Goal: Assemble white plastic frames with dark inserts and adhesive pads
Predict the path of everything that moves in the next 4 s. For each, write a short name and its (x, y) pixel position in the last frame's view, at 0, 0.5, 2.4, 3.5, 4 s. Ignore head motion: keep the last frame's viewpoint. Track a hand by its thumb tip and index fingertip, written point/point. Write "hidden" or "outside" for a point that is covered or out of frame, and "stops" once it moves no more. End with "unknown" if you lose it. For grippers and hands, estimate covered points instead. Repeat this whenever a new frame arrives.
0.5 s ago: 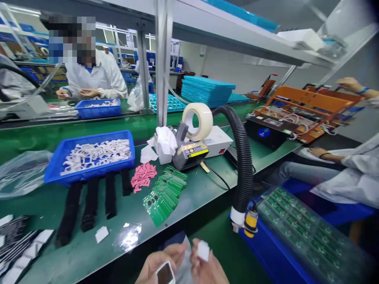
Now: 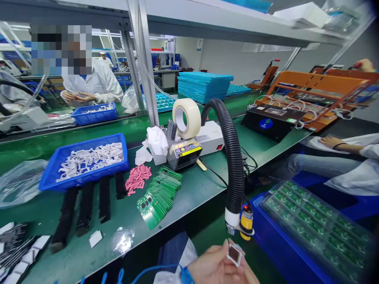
white plastic frame with dark insert: (235, 254) (212, 270) outside outside outside
white square pad: (215, 251) (230, 249) outside outside outside
left hand: (222, 230)/(236, 248) (205, 256)/(219, 264) outside outside outside/(64, 283)
right hand: (239, 255)/(230, 246) (233, 253)/(224, 243) outside (121, 189)/(131, 193) outside

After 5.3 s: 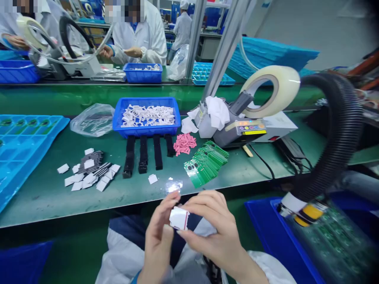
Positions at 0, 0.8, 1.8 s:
white plastic frame with dark insert: (179, 219) (282, 228) (229, 220)
left hand: (169, 224)/(172, 202) (279, 220)/(285, 228) (228, 210)/(231, 210)
right hand: (180, 224)/(183, 213) (324, 172)/(315, 172) unknown

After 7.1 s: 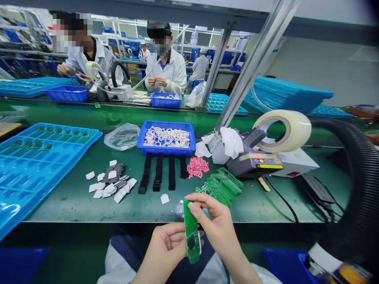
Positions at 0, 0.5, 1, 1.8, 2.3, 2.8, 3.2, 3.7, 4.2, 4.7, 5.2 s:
green circuit board: (191, 231) (198, 235) (197, 235) (168, 205) (137, 123) hidden hidden hidden hidden hidden hidden
left hand: (206, 245)/(204, 229) (205, 247)/(206, 231) (195, 246)/(202, 228) (170, 205)/(171, 203) (136, 123)/(138, 125) (135, 105)/(135, 106) (149, 169)/(151, 168) (153, 237)/(160, 240) (155, 251)/(163, 254) (156, 252)/(164, 259) (166, 255)/(172, 262)
right hand: (190, 204)/(185, 202) (196, 205)/(191, 204) (197, 209)/(191, 204) (191, 198)/(191, 184) unknown

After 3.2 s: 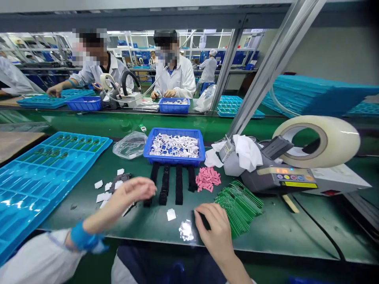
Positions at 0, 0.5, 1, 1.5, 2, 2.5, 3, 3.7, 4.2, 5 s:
dark square glass insert: hidden hidden hidden hidden hidden hidden outside outside (156, 267) outside
left hand: (151, 183)/(154, 182) (154, 265)/(163, 267) (156, 281)/(166, 283) (158, 283)/outside outside outside outside outside (152, 254)/(158, 243) outside
right hand: (197, 213)/(194, 212) (163, 215)/(162, 210) (159, 199)/(168, 202) (176, 202)/(190, 200) (189, 186)/(198, 193) (193, 184)/(197, 189) outside outside (193, 230)/(190, 228) outside

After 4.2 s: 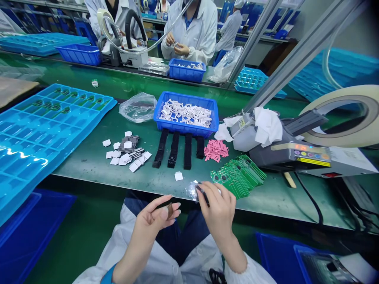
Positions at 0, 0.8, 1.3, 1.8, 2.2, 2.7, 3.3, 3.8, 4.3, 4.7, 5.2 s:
dark square glass insert: (170, 210) (188, 242) (191, 240) (191, 244) (182, 223) (172, 209) (196, 183) (198, 177) (219, 173) (224, 200) (199, 234)
white plastic frame: hidden hidden hidden hidden hidden hidden hidden hidden hidden (212, 220) (193, 234)
left hand: (167, 201)/(170, 194) (183, 241)/(205, 250) (194, 248)/(199, 226) (197, 254)/(199, 230) (185, 223)/(184, 210) (177, 214)/(171, 185) (181, 159)/(183, 149) (184, 109)/(182, 105) (207, 183)/(210, 189) (216, 228)/(206, 228) (190, 231)/(201, 212)
right hand: (201, 188)/(198, 187) (189, 257)/(195, 239) (201, 226)/(199, 234) (201, 228)/(199, 238) (205, 221)/(202, 227) (195, 199)/(189, 194) (196, 191)/(193, 180) (198, 178)/(198, 172) (220, 178)/(225, 171) (230, 209)/(225, 195) (200, 247)/(199, 224)

